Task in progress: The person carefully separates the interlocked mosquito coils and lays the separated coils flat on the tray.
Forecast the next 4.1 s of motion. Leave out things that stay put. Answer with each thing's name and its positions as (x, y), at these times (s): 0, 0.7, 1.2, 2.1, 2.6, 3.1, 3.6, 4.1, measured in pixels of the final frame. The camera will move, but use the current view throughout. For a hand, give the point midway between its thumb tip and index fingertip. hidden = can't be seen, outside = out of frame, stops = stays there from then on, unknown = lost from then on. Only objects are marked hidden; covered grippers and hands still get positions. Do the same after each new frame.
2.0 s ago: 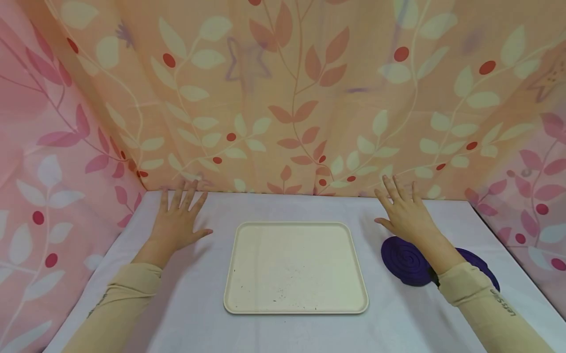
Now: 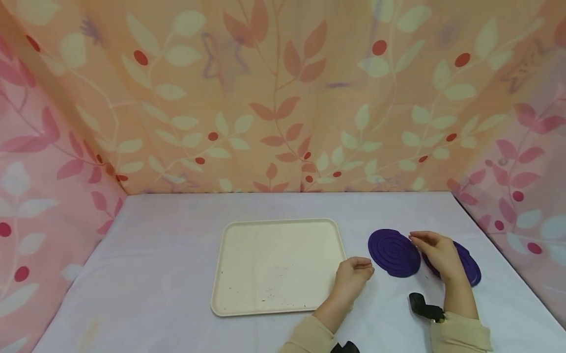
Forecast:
purple spiral mosquito coil: (394, 253) (394, 253) (394, 251) (401, 252) (396, 252) (375, 247) (364, 247) (339, 247)
purple spiral mosquito coil: (394, 253) (394, 253) (394, 251) (401, 252) (396, 252) (375, 247) (364, 247) (339, 247)
left hand: (374, 268) (376, 270) (377, 270) (380, 267) (385, 267) (366, 249) (358, 248) (331, 248)
right hand: (413, 236) (414, 243) (412, 245) (418, 238) (412, 230) (390, 232) (377, 234) (353, 238)

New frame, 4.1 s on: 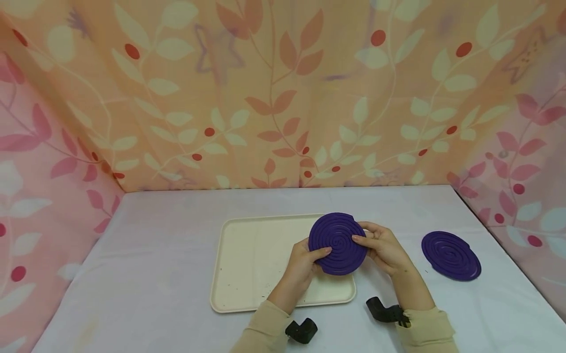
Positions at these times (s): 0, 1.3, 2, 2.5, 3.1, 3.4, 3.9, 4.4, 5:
purple spiral mosquito coil: (338, 243) (300, 238) (289, 242) (291, 242) (292, 243) (292, 243) (292, 243) (296, 238) (297, 238)
purple spiral mosquito coil: (338, 243) (300, 238) (289, 242) (291, 242) (292, 243) (292, 243) (292, 243) (296, 238) (297, 238)
left hand: (330, 245) (291, 239) (281, 243) (284, 245) (287, 247) (287, 247) (287, 246) (286, 246) (277, 239)
right hand: (353, 234) (311, 233) (298, 235) (300, 237) (302, 235) (302, 235) (303, 235) (309, 230) (315, 227)

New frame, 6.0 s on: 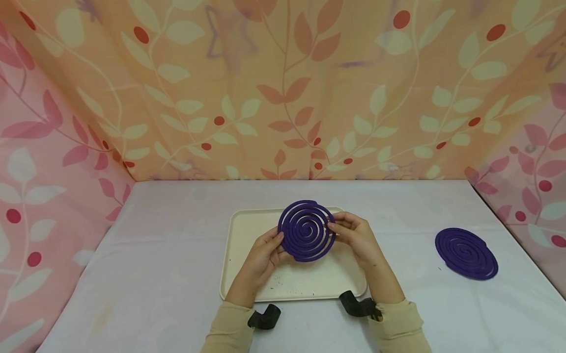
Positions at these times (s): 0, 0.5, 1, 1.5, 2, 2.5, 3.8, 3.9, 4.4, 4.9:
purple spiral mosquito coil: (306, 230) (306, 230) (290, 222) (268, 227) (265, 231) stops
purple spiral mosquito coil: (309, 231) (310, 232) (318, 224) (327, 221) (326, 223) (321, 224) stops
left hand: (286, 231) (286, 230) (271, 225) (256, 229) (252, 242) (244, 237) (254, 224) (268, 226) (332, 240) (387, 260)
right hand: (327, 224) (328, 227) (336, 222) (344, 222) (340, 225) (344, 225) (357, 218) (364, 219) (404, 227) (435, 236)

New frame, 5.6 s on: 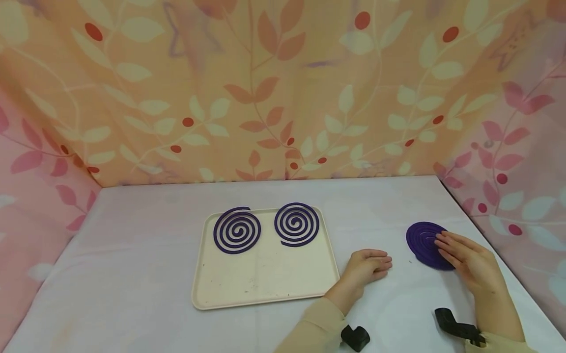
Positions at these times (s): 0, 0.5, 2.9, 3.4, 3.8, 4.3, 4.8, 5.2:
purple interlocked double mosquito coil: (432, 245) (432, 245) (416, 251) (397, 247) (384, 245) (366, 250) (348, 248) (330, 246)
left hand: (388, 260) (407, 252) (404, 247) (386, 244) (373, 242) (358, 246) (341, 244) (326, 245)
right hand: (448, 237) (476, 244) unknown

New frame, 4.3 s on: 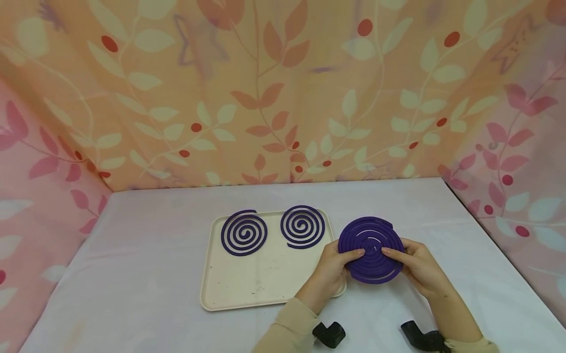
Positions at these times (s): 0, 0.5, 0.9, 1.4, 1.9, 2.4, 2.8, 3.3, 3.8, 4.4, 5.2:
purple interlocked double mosquito coil: (371, 250) (355, 248) (337, 247) (322, 249) (306, 250) (293, 247) stops
left hand: (364, 247) (347, 245) (332, 246) (316, 250) (300, 255) (283, 249) (269, 245) stops
right hand: (383, 248) (365, 245) (347, 244) (330, 245) (313, 245) (303, 241) (309, 238) stops

